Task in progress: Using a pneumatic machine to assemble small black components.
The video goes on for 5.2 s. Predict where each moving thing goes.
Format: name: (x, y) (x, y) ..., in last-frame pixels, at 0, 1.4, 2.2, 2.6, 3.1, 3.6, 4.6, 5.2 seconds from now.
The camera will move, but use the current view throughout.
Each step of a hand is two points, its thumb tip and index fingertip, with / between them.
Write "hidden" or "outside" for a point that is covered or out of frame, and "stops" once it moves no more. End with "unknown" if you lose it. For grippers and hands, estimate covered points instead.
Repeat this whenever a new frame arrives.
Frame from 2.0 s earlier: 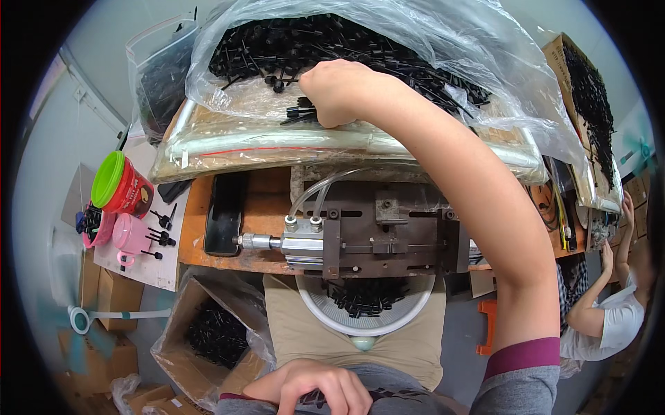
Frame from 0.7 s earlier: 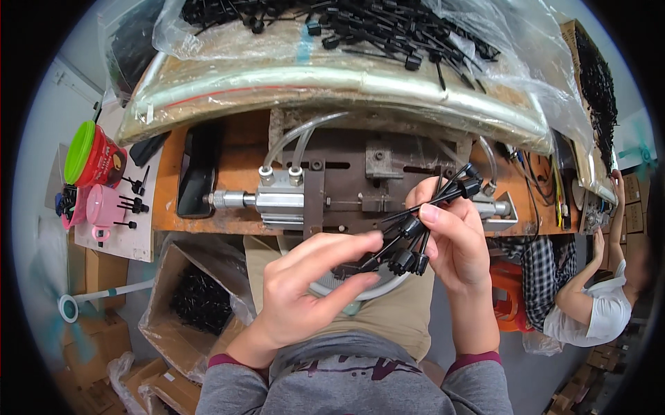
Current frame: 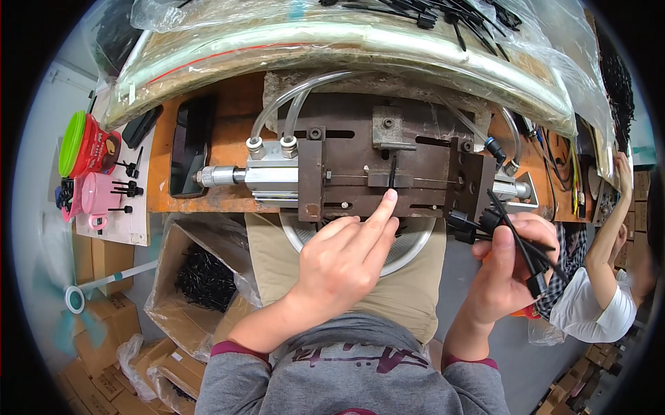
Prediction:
bunch of black plastic applicator wands: (504, 237) (471, 233) (457, 252) (443, 260) (456, 249) (460, 251) (436, 246) (443, 250)
black capped plastic wand: hidden hidden (393, 174) (395, 204) hidden hidden hidden hidden
black capped plastic wand: hidden hidden hidden (437, 243) (391, 176) (409, 198) hidden hidden
black capped plastic wand: hidden hidden hidden hidden hidden hidden (310, 262) (337, 314)
left hand: (384, 240)/(388, 222) (385, 258)/(392, 238) (383, 235)/(390, 218) (406, 288)/(427, 264) (383, 240)/(392, 220) (391, 245)/(397, 230) (360, 285)/(363, 245) (403, 294)/(405, 256)
right hand: (494, 230)/(518, 224) (448, 229)/(474, 223) (457, 234)/(457, 233) (431, 244)/(430, 242) (458, 262)/(457, 233) (457, 249)/(461, 241) (449, 249)/(440, 223) (454, 235)/(438, 233)

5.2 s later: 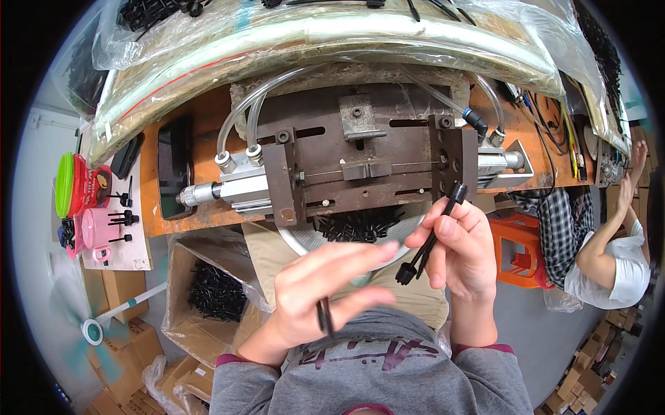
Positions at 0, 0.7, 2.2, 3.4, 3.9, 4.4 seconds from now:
black capped plastic wand: hidden (497, 219) (430, 189) (400, 305) (409, 272) (408, 268)
black capped plastic wand: hidden (401, 249) (401, 247) (344, 365) (357, 355) (352, 352)
black capped plastic wand: (325, 315) (394, 263) (395, 261) (317, 365) (331, 359) (324, 356)
left hand: (391, 288)/(389, 248) (377, 230)/(377, 211) (377, 230)/(377, 206) (383, 329)/(393, 312) (379, 315)/(390, 299) (384, 317)/(386, 301)
right hand: (441, 219)/(424, 218) (532, 271)/(495, 188) (423, 236)/(428, 218) (470, 200)/(448, 203) (445, 214)/(418, 225) (433, 229)/(412, 233)

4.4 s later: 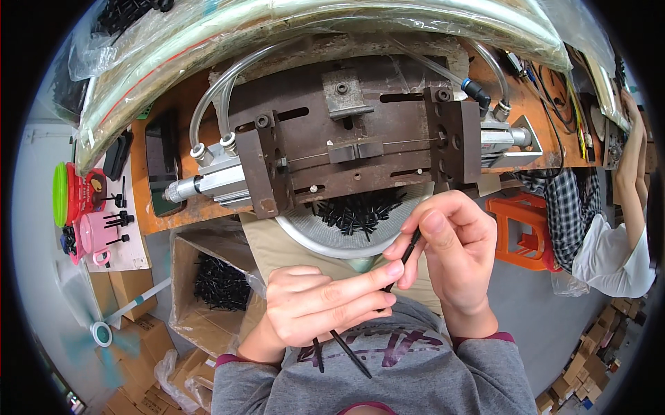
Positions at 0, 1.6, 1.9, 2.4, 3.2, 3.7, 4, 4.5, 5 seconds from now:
black capped plastic wand: (402, 262) (392, 264) (389, 259) (354, 146) (358, 169) hidden hidden hidden hidden
black capped plastic wand: (347, 349) (344, 339) (346, 336) (390, 236) (393, 246) (400, 267) (394, 311) (400, 274) (403, 271)
black capped plastic wand: (318, 353) (316, 341) (317, 338) (379, 255) (323, 300) (331, 347) (310, 368) (316, 360) (319, 361)
left hand: (381, 310)/(382, 294) (376, 303)/(382, 286) (375, 298)/(380, 281) (365, 212)/(362, 192) (382, 277)/(387, 234) (384, 310)/(391, 291) (373, 336)/(382, 323) (379, 323)/(383, 309) (373, 317)/(380, 300)
right hand: (431, 215)/(407, 221) (401, 234)/(403, 220) (403, 233)/(402, 210) (441, 226)/(445, 206) (436, 225)/(439, 215) (436, 211)/(414, 218) (464, 201)/(438, 204) (445, 219)/(412, 220) (438, 221)/(412, 221)

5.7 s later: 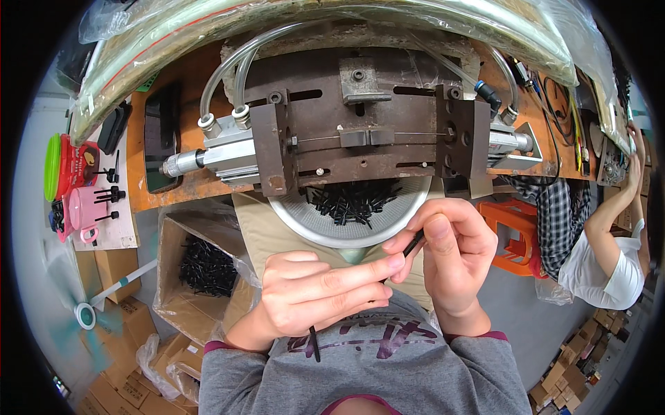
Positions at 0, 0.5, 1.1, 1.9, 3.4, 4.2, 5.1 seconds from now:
black capped plastic wand: (403, 255) (402, 252) (387, 265) (378, 169) hidden hidden hidden
black capped plastic wand: (314, 341) (308, 339) (295, 330) hidden (407, 251) (408, 272) (402, 279)
left hand: (374, 304)/(379, 287) (374, 302)/(382, 287) (373, 312)/(371, 290) (378, 242)/(373, 223) (382, 298)/(395, 275) (377, 315)/(386, 291) (379, 321)/(380, 296)
right hand: (434, 223)/(409, 218) (428, 222)/(407, 207) (403, 237)/(406, 223) (421, 203)/(438, 158) (461, 190)/(442, 189) (466, 207)/(432, 214) (450, 228)/(416, 232)

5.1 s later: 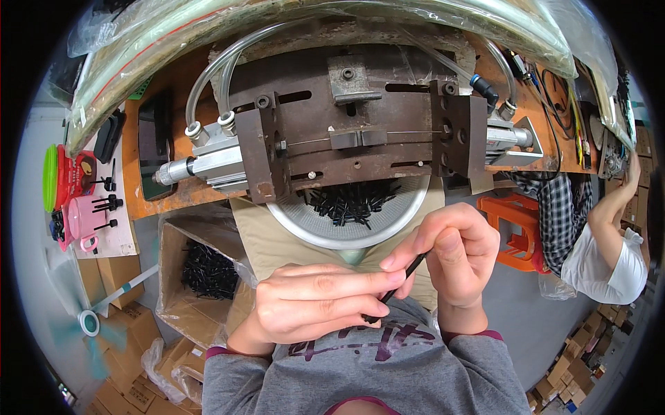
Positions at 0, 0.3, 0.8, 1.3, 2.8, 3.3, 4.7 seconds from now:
black capped plastic wand: (395, 286) (397, 276) (398, 273) (398, 271) (360, 130) (359, 140) hidden
left hand: (376, 326)/(376, 301) (375, 317)/(376, 296) (374, 308)/(376, 290) (371, 307)/(377, 288) (360, 205)/(364, 184) (375, 222)/(378, 192) outside
right hand: (446, 232)/(411, 236) (441, 219)/(414, 221) (432, 229)/(418, 230) (423, 232)/(413, 228) (403, 238)/(394, 220) (412, 244)/(402, 227) (401, 245)/(390, 235)

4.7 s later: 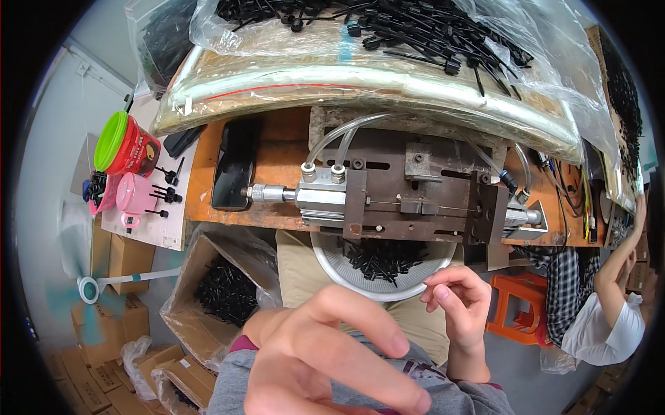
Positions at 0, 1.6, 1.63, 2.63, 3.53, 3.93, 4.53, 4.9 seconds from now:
black capped plastic wand: hidden hidden hidden outside (420, 277) (418, 301) (424, 297) (425, 295)
left hand: (395, 406)/(376, 407) (397, 300)/(364, 291) (395, 297)/(364, 290) (370, 321)/(338, 295) (402, 321)/(411, 299) (401, 336)/(410, 316) stops
right hand: (435, 288)/(428, 280) (460, 244)/(453, 234) (467, 225)/(460, 214) (441, 7)/outside (446, 233)/(432, 236) (464, 239)/(440, 244) (465, 252)/(440, 255) (459, 260)/(438, 259)

